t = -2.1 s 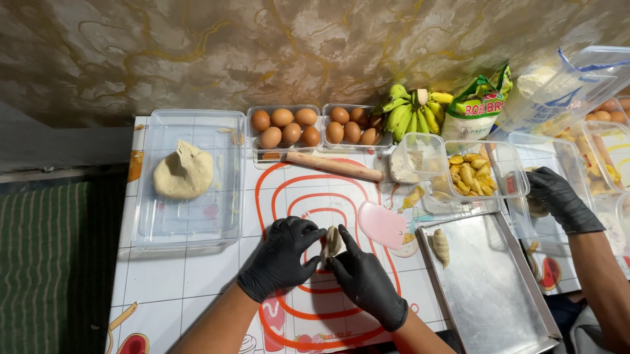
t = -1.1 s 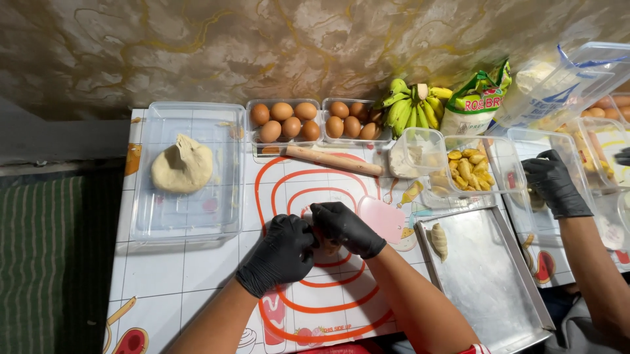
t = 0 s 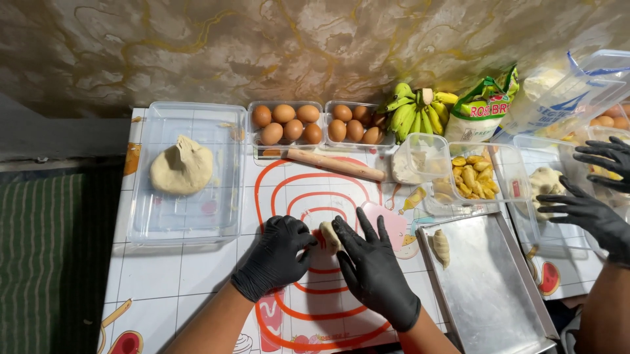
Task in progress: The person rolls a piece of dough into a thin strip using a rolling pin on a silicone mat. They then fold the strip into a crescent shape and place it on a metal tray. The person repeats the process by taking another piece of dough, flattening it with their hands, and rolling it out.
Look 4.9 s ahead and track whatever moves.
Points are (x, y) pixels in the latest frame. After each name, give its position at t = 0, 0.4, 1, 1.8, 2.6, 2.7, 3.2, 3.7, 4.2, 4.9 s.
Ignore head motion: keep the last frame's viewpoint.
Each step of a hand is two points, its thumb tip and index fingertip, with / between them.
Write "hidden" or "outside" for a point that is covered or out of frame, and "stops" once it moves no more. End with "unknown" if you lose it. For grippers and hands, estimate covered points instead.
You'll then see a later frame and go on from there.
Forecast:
small piece of pale dough: (331, 237) (331, 231) (329, 236) (325, 235) (326, 233) (320, 229) (319, 230) (324, 234) stops
left hand: (311, 249)/(314, 243) (309, 249)/(313, 244) (309, 250)/(314, 242) (310, 249)/(313, 242) (305, 248)/(312, 242) (308, 248)/(310, 240) (307, 248)/(310, 241) (305, 247)/(310, 240) (300, 244)/(310, 238) (299, 245)/(308, 240)
right hand: (341, 255)/(334, 222) (346, 258)/(328, 234) (346, 256)/(332, 227) (341, 248)/(331, 221) (335, 238)/(328, 212) (326, 238)/(321, 219) (325, 248)/(315, 225) (322, 281)/(332, 231) (329, 267)/(320, 234) (326, 263)/(316, 229)

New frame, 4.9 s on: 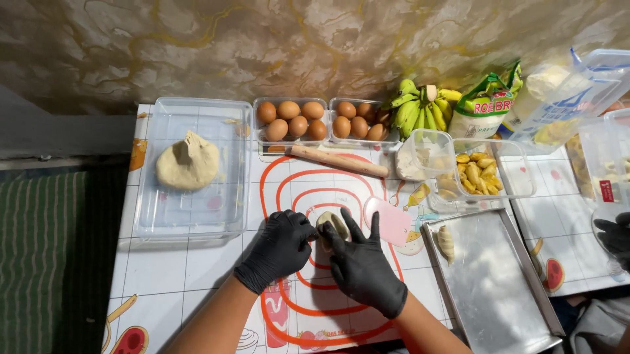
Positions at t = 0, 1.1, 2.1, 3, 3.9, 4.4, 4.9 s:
left hand: (305, 241)/(314, 236) (304, 235)/(301, 240) stops
right hand: (333, 258)/(323, 224) (343, 242)/(332, 205) (342, 273)/(330, 239) (340, 265)/(341, 221) (346, 259)/(348, 213) (339, 256)/(338, 214) (349, 266)/(344, 225)

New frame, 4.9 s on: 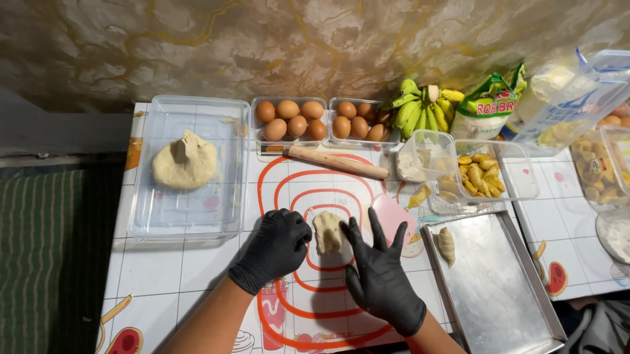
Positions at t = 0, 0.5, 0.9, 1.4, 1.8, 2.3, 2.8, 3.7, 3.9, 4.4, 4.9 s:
left hand: (304, 240)/(304, 240) (329, 265)/(326, 218) (342, 271)/(326, 219) (337, 265)/(325, 230) (340, 259)/(322, 214) (337, 261)/(326, 223) (340, 258)/(323, 214) (340, 264)/(322, 213) (333, 249)/(319, 204) (329, 259)/(319, 215) (340, 258)/(330, 215)
right hand: (348, 267)/(343, 225) (343, 254)/(345, 215) (338, 246)/(335, 222) (347, 244)/(341, 220) (355, 240)/(347, 219) (346, 242)/(338, 221) (343, 235)/(347, 208) (342, 232)/(344, 211) (328, 237)/(325, 208) (339, 237)/(339, 212) (341, 248)/(341, 221)

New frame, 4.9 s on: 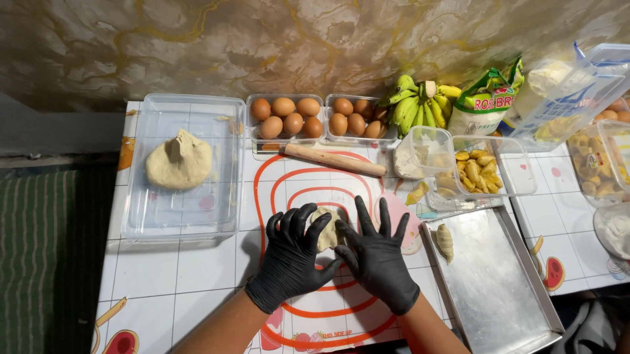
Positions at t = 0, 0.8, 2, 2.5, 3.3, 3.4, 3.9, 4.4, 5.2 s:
left hand: (338, 257)/(328, 215) (334, 273)/(328, 232) (320, 277)/(319, 236) (316, 272)/(320, 221) (333, 275)/(318, 232) (325, 274)/(314, 238) (324, 275)/(322, 230) (322, 270)/(323, 225) (326, 269)/(325, 228)
right hand: (338, 248)/(338, 220) (340, 257)/(340, 229) (336, 263)/(337, 235) (329, 274)/(323, 248) (334, 261)/(327, 229) (357, 252)/(369, 219) (337, 247)/(342, 214) (333, 253)/(327, 227) (344, 250)/(339, 213)

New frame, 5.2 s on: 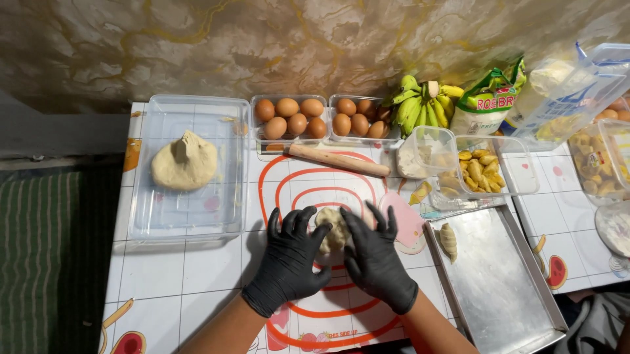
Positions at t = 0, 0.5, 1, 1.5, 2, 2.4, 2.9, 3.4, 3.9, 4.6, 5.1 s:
left hand: (330, 268)/(329, 228) (348, 282)/(314, 213) (345, 275)/(319, 206) (341, 267)/(328, 203) (348, 282)/(322, 215) (352, 282)/(323, 216) (355, 292)/(314, 236) (355, 302)/(338, 249) (356, 282)/(325, 210) (348, 295)/(328, 212) (348, 291)/(324, 205)
right hand: (349, 249)/(344, 212) (346, 253)/(355, 216) (333, 248)/(345, 210) (338, 234)/(337, 207) (333, 258)/(347, 216) (333, 260)/(348, 217) (350, 268)/(362, 226) (346, 271)/(342, 246) (348, 247)/(356, 209) (335, 245)/(350, 202) (335, 258)/(353, 204)

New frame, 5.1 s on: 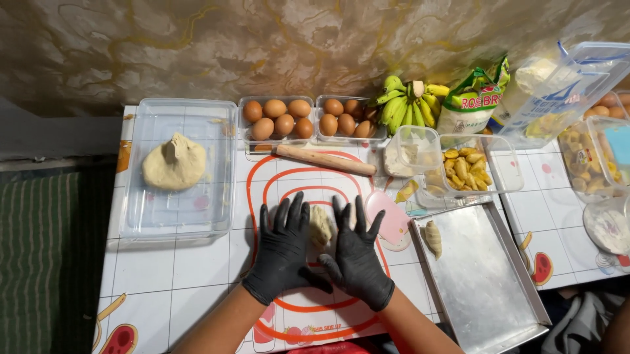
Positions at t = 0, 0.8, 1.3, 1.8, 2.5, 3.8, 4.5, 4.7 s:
left hand: (332, 286)/(307, 204) (332, 280)/(306, 201) (329, 278)/(310, 212) (358, 279)/(333, 208) (351, 272)/(336, 211) (328, 278)/(309, 222) (324, 278)/(306, 224) (324, 270)/(299, 225)
right hand: (316, 254)/(334, 203) (321, 246)/(347, 196) (321, 263)/(320, 228) (356, 237)/(363, 207) (377, 241)/(386, 208) (328, 263)/(327, 227) (321, 270)/(321, 233) (320, 273)/(320, 233)

